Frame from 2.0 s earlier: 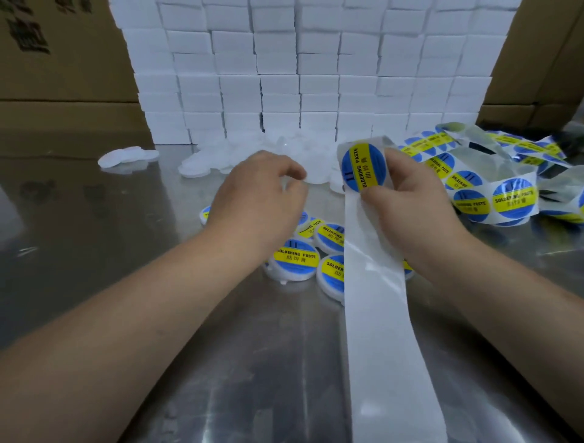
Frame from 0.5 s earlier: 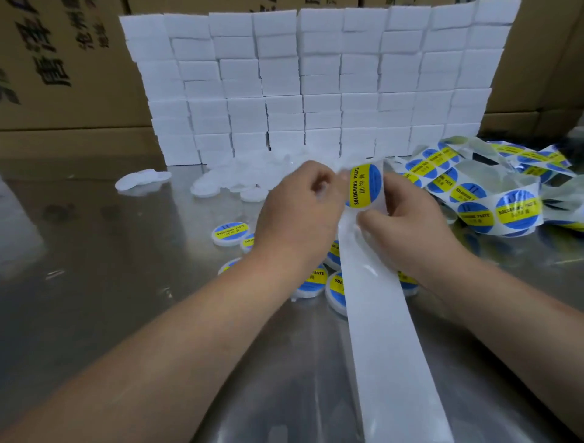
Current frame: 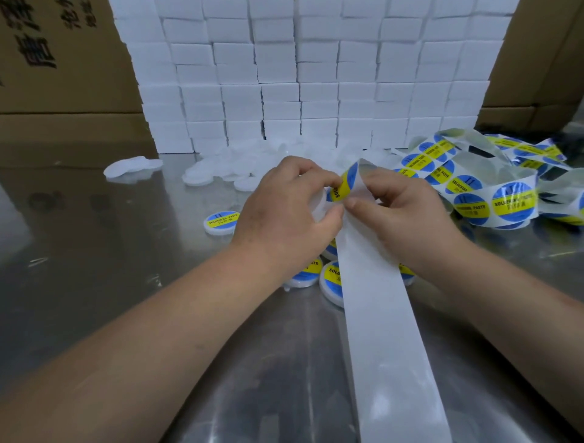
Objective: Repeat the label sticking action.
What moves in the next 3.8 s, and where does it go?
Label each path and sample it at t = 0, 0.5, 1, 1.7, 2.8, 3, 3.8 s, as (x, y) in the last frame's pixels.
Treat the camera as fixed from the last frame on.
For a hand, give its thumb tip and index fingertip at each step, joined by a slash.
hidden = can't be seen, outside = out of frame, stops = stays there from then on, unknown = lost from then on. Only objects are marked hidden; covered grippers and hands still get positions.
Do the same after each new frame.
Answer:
long backing strip of round labels: (367, 247) (360, 247) (362, 248) (357, 235) (371, 242) (363, 246) (358, 255)
round blue and yellow label: (344, 184) (338, 193) (334, 198) (292, 159) (345, 176) (329, 188) (319, 204)
white plastic lid: (319, 206) (316, 205) (317, 208) hidden (276, 180) (282, 193) (314, 198)
left hand: (340, 200)/(342, 179) (338, 197)/(334, 189) (334, 204)/(334, 190) (272, 156)/(278, 169) (291, 169)/(292, 166) (279, 160)/(296, 150) (331, 177)/(335, 159)
right hand: (343, 196)/(338, 209) (347, 204)/(343, 220) (345, 207)/(333, 217) (356, 196)/(364, 121) (356, 173)/(355, 196) (341, 184)/(342, 203) (328, 198)/(322, 208)

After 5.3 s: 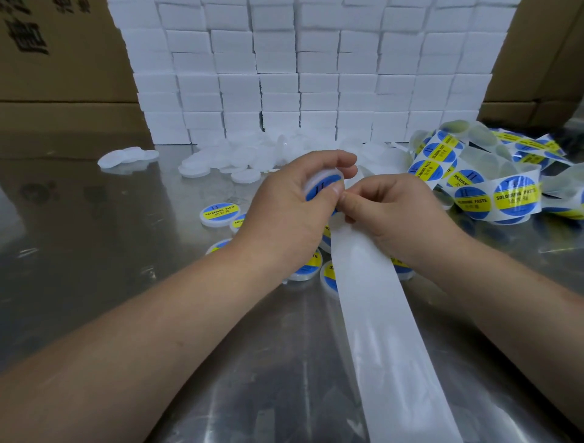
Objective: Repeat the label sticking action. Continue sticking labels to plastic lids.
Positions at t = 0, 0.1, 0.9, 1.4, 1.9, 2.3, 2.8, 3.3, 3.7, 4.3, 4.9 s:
long backing strip of round labels: (360, 251) (365, 252) (360, 253) (358, 253) (365, 239) (351, 232) (341, 219) (354, 224) (376, 223) (374, 230) (369, 228)
round blue and yellow label: (323, 187) (323, 180) (330, 195) (330, 203) (306, 202) (303, 235) stops
white plastic lid: (323, 186) (323, 179) (329, 195) (330, 204) (306, 204) (303, 238) stops
round blue and yellow label: hidden hidden hidden hidden hidden hidden hidden (382, 160) (388, 134) (379, 151) (373, 156)
left hand: (339, 179)/(364, 156) (338, 169)/(358, 142) (335, 158)/(340, 177) (320, 154)/(318, 195) (289, 167)/(307, 179) (294, 172)/(298, 180) (316, 164)/(323, 146) (335, 206)/(369, 184) (348, 205)/(361, 192) (288, 169)/(299, 148) (257, 171)/(263, 162)
right hand: (325, 186)/(339, 219) (328, 180)/(353, 217) (329, 192)/(347, 216) (330, 180)/(347, 216) (358, 166)/(350, 197) (359, 193)/(341, 158) (390, 138)/(385, 151) (372, 167)/(379, 173) (370, 180)/(359, 143) (370, 182)/(356, 170) (369, 185)/(351, 174)

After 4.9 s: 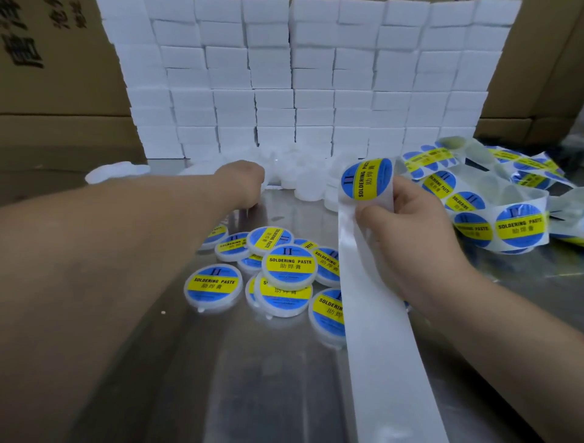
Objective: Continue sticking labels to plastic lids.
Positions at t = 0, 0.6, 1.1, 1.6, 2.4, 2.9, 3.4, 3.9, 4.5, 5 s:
long backing strip of round labels: (363, 256) (357, 269) (357, 281) (358, 278) (371, 271) (365, 270) (362, 272) (371, 266) (349, 279) (345, 280)
round blue and yellow label: (367, 179) (352, 181) (342, 199) (339, 208) (300, 176) (328, 198) (325, 197) (339, 187) (305, 209) (300, 206)
white plastic lid: hidden (279, 169) (310, 219) (290, 212) (272, 209) (260, 207) (260, 204) (246, 190) (278, 194) (295, 200)
left hand: (249, 188)/(255, 178) (259, 144)/(276, 139) (336, 210)/(339, 180) (323, 201)/(319, 192) (281, 165)/(261, 214) (313, 192)/(274, 220) (314, 192)/(272, 210) (267, 177)/(252, 191) (269, 184)/(280, 157) (294, 188)/(300, 159)
right hand: (362, 208)/(343, 197) (357, 222)/(334, 207) (340, 215)/(324, 221) (342, 222)/(314, 223) (376, 202)/(346, 190) (351, 174)/(339, 216) (345, 179)/(334, 218) (352, 182)/(351, 202) (323, 215)/(312, 216) (319, 221)/(304, 213)

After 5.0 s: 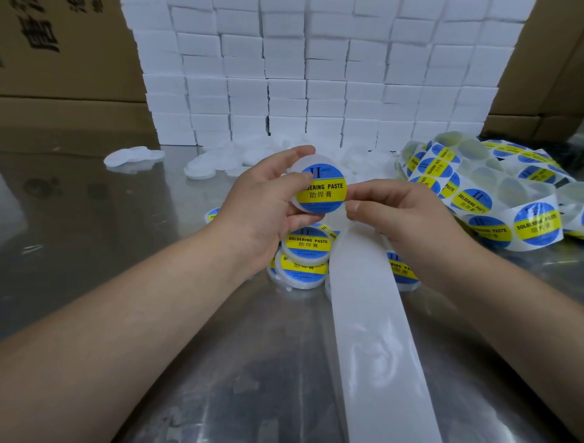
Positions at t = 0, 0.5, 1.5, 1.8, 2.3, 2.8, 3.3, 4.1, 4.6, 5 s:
long backing strip of round labels: (360, 256) (360, 257) (372, 254) (364, 258) (363, 261) (366, 248) (363, 241) (354, 231) (378, 242) (374, 240)
round blue and yellow label: (320, 188) (321, 190) (282, 154) (332, 199) (344, 209) (288, 203) hidden hidden hidden (293, 224)
white plastic lid: (315, 183) (318, 186) (282, 153) (332, 198) (343, 209) (288, 203) hidden hidden hidden (293, 227)
round blue and yellow label: hidden hidden hidden hidden hidden hidden hidden (367, 156) (372, 168) (379, 162)
left hand: (315, 172)/(322, 144) (324, 178)/(327, 149) (282, 143)/(283, 110) (331, 181)/(340, 152) (346, 188)/(363, 163) (275, 185)/(296, 180) (344, 212)/(347, 161) (353, 211)/(364, 175) (358, 201)/(346, 224) (295, 167)/(309, 151)
right hand: (337, 203)/(326, 194) (337, 200)/(329, 195) (353, 185)/(352, 216) (339, 191)/(346, 212) (345, 179)/(365, 221) (365, 196)/(349, 175) (361, 184)/(370, 138) (390, 140)/(367, 162) (370, 198)/(352, 170) (388, 203)/(357, 155)

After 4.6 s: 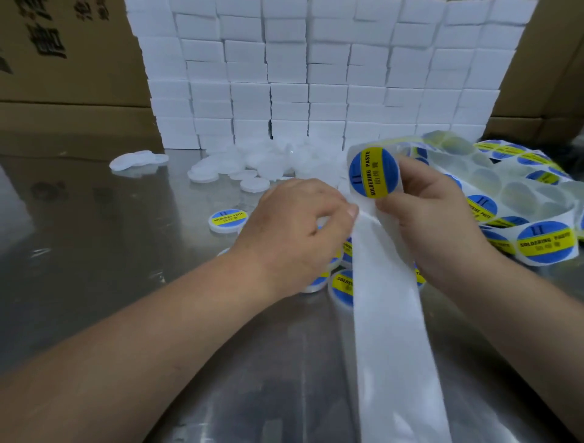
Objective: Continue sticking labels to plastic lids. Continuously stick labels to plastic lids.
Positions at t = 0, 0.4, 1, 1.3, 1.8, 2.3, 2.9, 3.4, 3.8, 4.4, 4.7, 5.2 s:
long backing strip of round labels: (380, 245) (375, 243) (369, 238) (368, 237) (366, 241) (365, 242) (363, 248) (360, 254) (363, 243) (373, 248) (378, 249) (372, 252)
round blue and yellow label: (373, 173) (380, 167) (380, 159) (379, 160) (376, 162) (373, 164) (358, 178) (350, 190) (288, 143) (325, 166) (345, 188) (340, 181)
white plastic lid: hidden hidden hidden hidden (322, 173) (293, 127) (319, 193) (304, 189) (292, 185) (271, 180) (278, 182) (284, 186)
left hand: (359, 205)/(348, 227) (298, 171)/(312, 155) (313, 190)/(313, 190) (325, 188)/(315, 171) (327, 174)/(316, 171) (298, 132)/(293, 111) (346, 194)/(345, 174) (348, 201)/(336, 196) (270, 136)/(274, 167) (310, 157)/(299, 176) (327, 176)/(304, 169) (321, 190)/(303, 167)
right hand: (371, 202)/(353, 174) (389, 206)/(358, 159) (383, 203)/(361, 155) (384, 205)/(361, 163) (382, 205)/(360, 166) (376, 203)/(364, 176) (362, 195)/(356, 207) (355, 206)/(354, 217) (362, 192)/(374, 154) (376, 198)/(349, 205) (384, 167)/(356, 206) (355, 186)/(355, 199)

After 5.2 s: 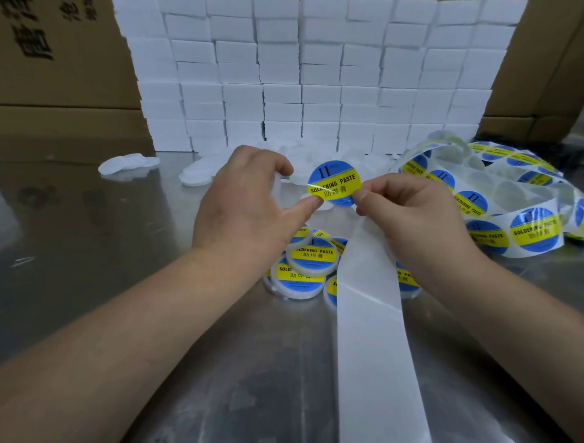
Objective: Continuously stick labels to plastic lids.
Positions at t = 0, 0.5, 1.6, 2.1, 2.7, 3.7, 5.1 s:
long backing strip of round labels: (368, 256) (360, 260) (360, 263) (358, 265) (362, 267) (355, 259) (326, 228)
round blue and yellow label: (334, 184) (316, 206) (311, 207) (298, 200) (325, 215) hidden hidden
white plastic lid: (276, 189) (289, 188) (306, 201) (296, 197) (325, 213) hidden hidden
left hand: (315, 192)/(295, 169) (277, 150)/(299, 139) (329, 191)/(333, 162) (309, 176)/(304, 150) (338, 189)/(348, 179) (281, 204)/(278, 181) (317, 183)/(327, 163)
right hand: (350, 188)/(349, 201) (332, 206)/(333, 213) (328, 212)/(321, 208) (327, 206)/(316, 213) (333, 212)/(348, 229) (348, 204)/(338, 199) (406, 156)/(398, 167)

